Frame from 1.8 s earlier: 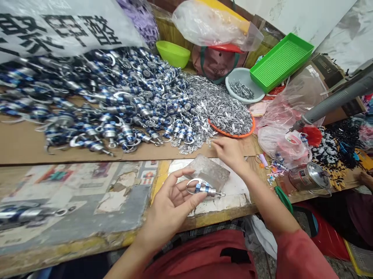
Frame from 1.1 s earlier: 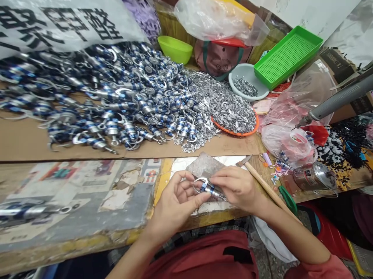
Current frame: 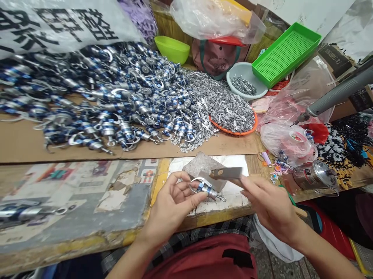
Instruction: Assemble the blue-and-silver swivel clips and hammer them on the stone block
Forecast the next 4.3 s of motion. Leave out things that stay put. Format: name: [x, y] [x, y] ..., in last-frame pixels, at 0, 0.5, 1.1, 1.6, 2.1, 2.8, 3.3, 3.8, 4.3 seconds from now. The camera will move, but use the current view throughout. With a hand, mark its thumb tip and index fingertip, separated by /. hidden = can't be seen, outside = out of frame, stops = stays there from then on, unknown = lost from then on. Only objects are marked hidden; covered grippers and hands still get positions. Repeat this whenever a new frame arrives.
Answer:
blue-and-silver swivel clip: [206, 189] [203, 190] [36, 177] stops
blue-and-silver swivel clip: hidden hidden hidden [196, 126] [202, 127] [206, 187] [211, 189] [215, 193] [212, 197]
wooden-handled hammer: [256, 188] [249, 185] [276, 179] stops
left hand: [206, 191]/[189, 182] [204, 194]/[186, 183] [183, 151]/[177, 141] [200, 132]/[197, 130] [199, 130]/[199, 124] [206, 189]/[205, 171] [208, 192]/[212, 183] [207, 191]/[211, 189] [202, 194]/[208, 191]
right hand: [250, 195]/[237, 179] [246, 187]/[240, 169] [204, 149]/[200, 136] [208, 136]/[206, 135] [213, 132]/[212, 133] [210, 178]/[210, 185] [215, 185]/[213, 190] [214, 204]/[213, 188] [224, 208]/[211, 205]

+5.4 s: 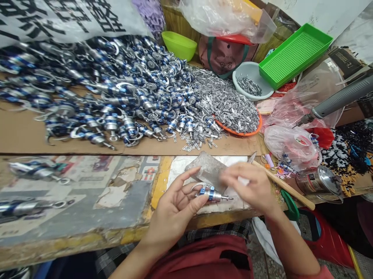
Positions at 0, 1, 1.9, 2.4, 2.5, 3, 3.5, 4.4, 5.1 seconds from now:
blue-and-silver swivel clip: [210, 194] [209, 193] [211, 194] [212, 194] [210, 193] [213, 193] [214, 194] [212, 195] [216, 201]
wooden-handled hammer: [279, 182] [279, 182] [279, 185] [257, 197] [257, 198] [268, 180] [263, 174] [253, 159] [253, 159]
left hand: [208, 193]/[199, 169] [211, 191]/[197, 163] [212, 192]/[198, 164] [211, 191]/[196, 164] [212, 192]/[197, 164] [208, 194]/[206, 192] [209, 195]/[212, 193] [210, 199]/[212, 195] [211, 202]/[214, 199]
right hand: [220, 175]/[215, 176] [214, 192]/[204, 192] [261, 173]/[260, 168] [249, 194]/[228, 181] [246, 197]/[225, 184] [248, 160]/[245, 155] [219, 145]/[215, 149] [221, 207]/[215, 197] [225, 207]/[216, 207]

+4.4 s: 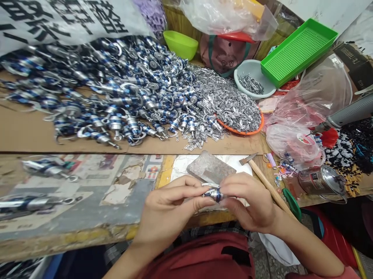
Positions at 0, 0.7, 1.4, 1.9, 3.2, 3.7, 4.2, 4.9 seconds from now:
blue-and-silver swivel clip: [213, 194] [218, 200] [214, 195] [215, 193] [215, 195] [215, 193] [214, 190] [214, 187]
wooden-handled hammer: [268, 185] [268, 185] [268, 185] [268, 185] [265, 190] [259, 204] [264, 181] [267, 186]
left hand: [212, 197]/[214, 193] [213, 200]/[216, 197] [216, 194]/[205, 171] [217, 193]/[205, 168] [217, 193]/[203, 167] [219, 191]/[202, 166] [211, 192]/[211, 192] [207, 191]/[209, 176]
right hand: [222, 206]/[217, 196] [226, 205]/[218, 206] [217, 139]/[209, 138] [223, 180]/[217, 188] [257, 191]/[250, 175] [257, 207]/[242, 190] [241, 152]/[235, 147] [217, 160]/[212, 160]

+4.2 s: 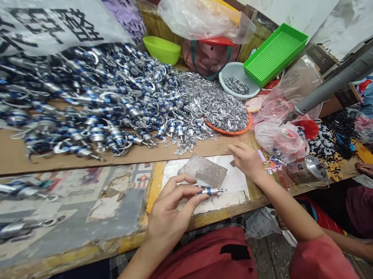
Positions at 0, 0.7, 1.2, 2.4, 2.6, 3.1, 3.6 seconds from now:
wooden-handled hammer: [255, 177] [257, 181] [260, 185] stops
left hand: [204, 193]/[204, 193] [200, 193]/[200, 177] [197, 193]/[204, 190] [204, 193]/[182, 168] stops
right hand: [232, 151]/[226, 147] [207, 161]/[203, 162] [211, 201]/[206, 195] [220, 147]/[214, 143] [215, 169]/[212, 173] [212, 196]/[204, 193] [222, 191]/[207, 191]

